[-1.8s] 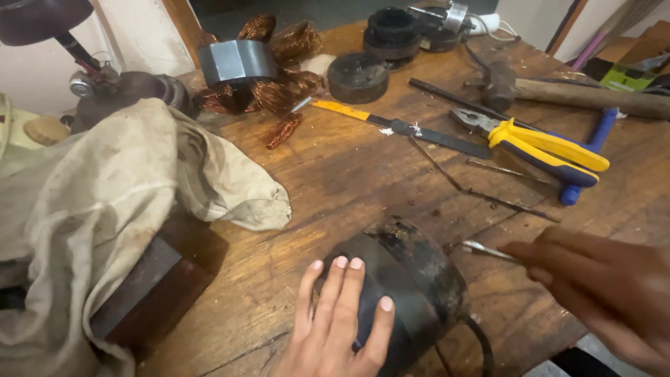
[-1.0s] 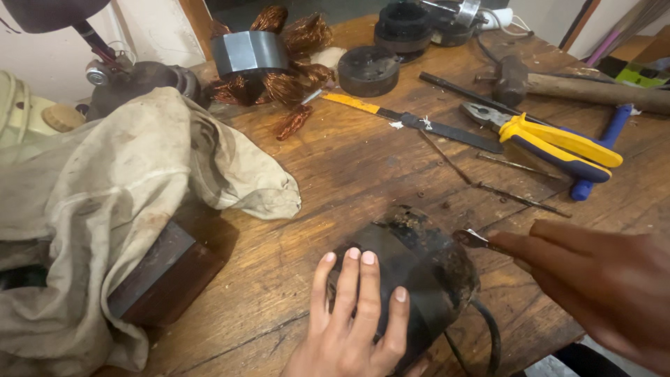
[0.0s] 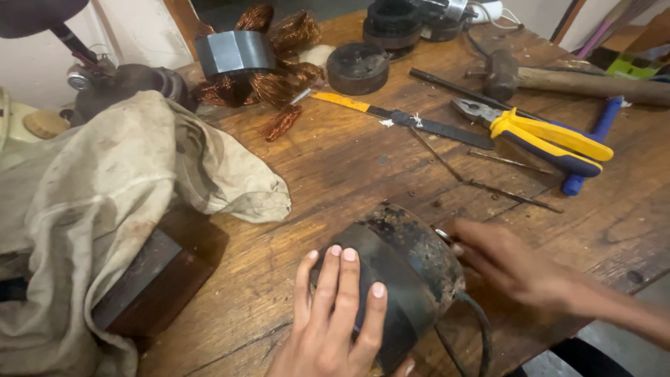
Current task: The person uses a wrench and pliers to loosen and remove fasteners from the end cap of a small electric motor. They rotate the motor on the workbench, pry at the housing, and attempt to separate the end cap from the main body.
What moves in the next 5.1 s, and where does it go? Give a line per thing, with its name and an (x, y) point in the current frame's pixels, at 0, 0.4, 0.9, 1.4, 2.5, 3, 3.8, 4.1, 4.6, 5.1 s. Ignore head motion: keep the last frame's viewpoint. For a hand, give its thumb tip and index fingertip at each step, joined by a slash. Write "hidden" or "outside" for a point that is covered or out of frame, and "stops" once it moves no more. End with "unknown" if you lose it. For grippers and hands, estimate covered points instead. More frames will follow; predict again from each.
black electric motor: (392, 281) (393, 282) (390, 284) (396, 290) (395, 282) (395, 290) (395, 287) (396, 286) (404, 291) (411, 285)
small silver wrench: (446, 239) (442, 236) (440, 236) (436, 209) (461, 244) (438, 217) (486, 256) (455, 239) (451, 210) (479, 196)
left hand: (415, 364)/(378, 285) (412, 359)/(379, 294) (374, 322)/(380, 293) (377, 315)/(382, 308) (409, 367)/(379, 289) (412, 367)/(385, 300) (398, 361)/(384, 301) (411, 373)/(385, 302) outside/(369, 284) (357, 323)/(375, 273)
right hand: (459, 254)/(452, 247) (453, 247)/(429, 229) (448, 237)/(420, 222) (457, 178)/(430, 201) (479, 274)/(472, 256) (443, 183)/(423, 177) (546, 308)/(505, 253) (482, 235)/(453, 213) (464, 165)/(434, 168) (503, 169)/(490, 164)

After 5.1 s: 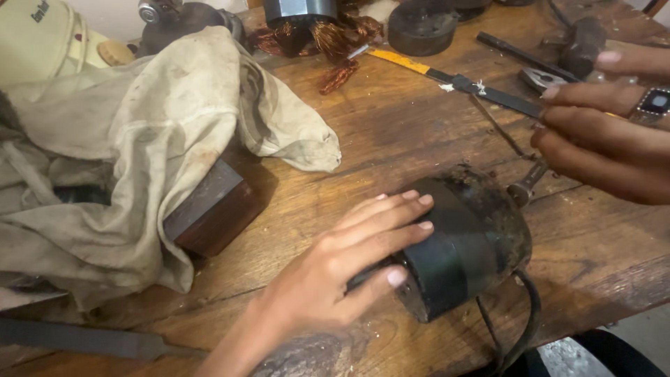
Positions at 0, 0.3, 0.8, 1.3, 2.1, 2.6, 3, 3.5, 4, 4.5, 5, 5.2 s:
black electric motor: (461, 245) (456, 246) (446, 251) (446, 248) (450, 248) (446, 246) (452, 252) (462, 248) (460, 251) (459, 247) stops
small silver wrench: (536, 174) (536, 181) (570, 188) (553, 209) (541, 213) (526, 201) (522, 207) (519, 205) (519, 223) (494, 192) (485, 194) (486, 191)
left hand: (400, 273)/(423, 230) (401, 275)/(423, 233) (391, 277)/(417, 233) (392, 280)/(417, 234) (394, 281)/(418, 237) (396, 275)/(417, 234) (403, 282)/(423, 241) (423, 292)/(439, 251) (429, 306)/(439, 264) (427, 298)/(449, 242) (426, 300)/(445, 247) (424, 301)/(437, 250)
right hand: (570, 148)/(556, 140) (586, 145)/(562, 142) (601, 212)/(601, 192) (587, 225)/(555, 202) (561, 228)/(560, 228) (544, 223)/(546, 211) (549, 239)/(540, 209) (539, 230)/(511, 202) (531, 240)/(507, 234) (513, 225)/(491, 205) (484, 209)/(467, 196) (471, 189)/(451, 179)

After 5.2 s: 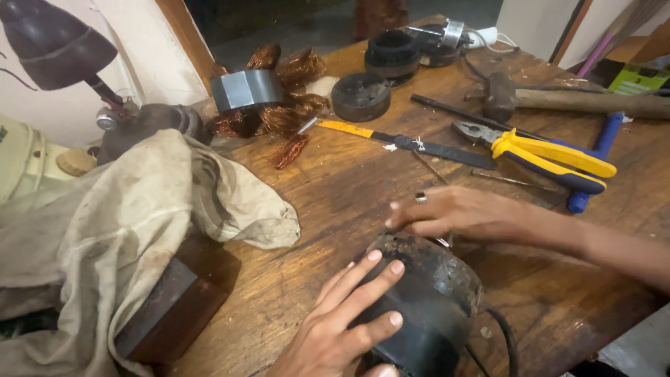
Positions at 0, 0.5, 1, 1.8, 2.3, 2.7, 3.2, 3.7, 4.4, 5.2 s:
black electric motor: (417, 308) (424, 311) (424, 323) (420, 321) (414, 320) (418, 320) (417, 318) (415, 319) (399, 325) (409, 316)
small silver wrench: (442, 241) (442, 243) (445, 246) (449, 251) (459, 229) (438, 232) stops
left hand: (398, 372)/(399, 317) (391, 355)/(410, 332) outside/(412, 339) outside/(401, 337) (377, 366)/(395, 337) (378, 375)/(401, 336) (381, 375)/(401, 336) outside/(398, 339) (369, 363)/(375, 323) (374, 375)/(392, 338)
right hand: (431, 238)/(410, 231) (421, 194)/(402, 209) (523, 231)/(499, 207) (462, 250)/(445, 241) (470, 237)/(459, 223) (463, 245)/(446, 254) (459, 264)/(447, 265) (460, 270)/(466, 284) (463, 284)/(438, 270) (466, 272)/(444, 256)

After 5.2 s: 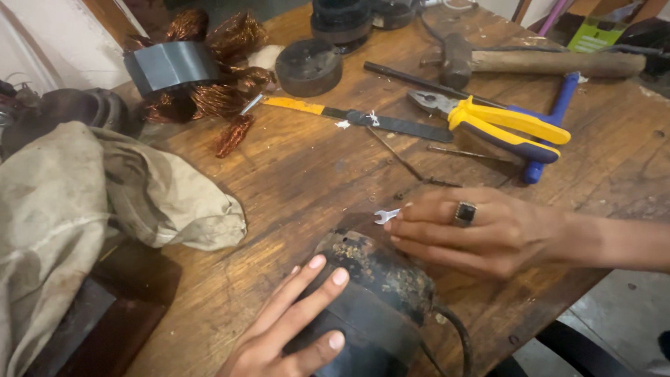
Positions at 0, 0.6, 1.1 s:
small silver wrench: (389, 215) (396, 212) (399, 199)
left hand: (327, 369)/(342, 332) (326, 373)/(342, 333) outside/(357, 332)
right hand: (421, 252)/(397, 238) (434, 223)/(411, 202) (435, 207)/(416, 192)

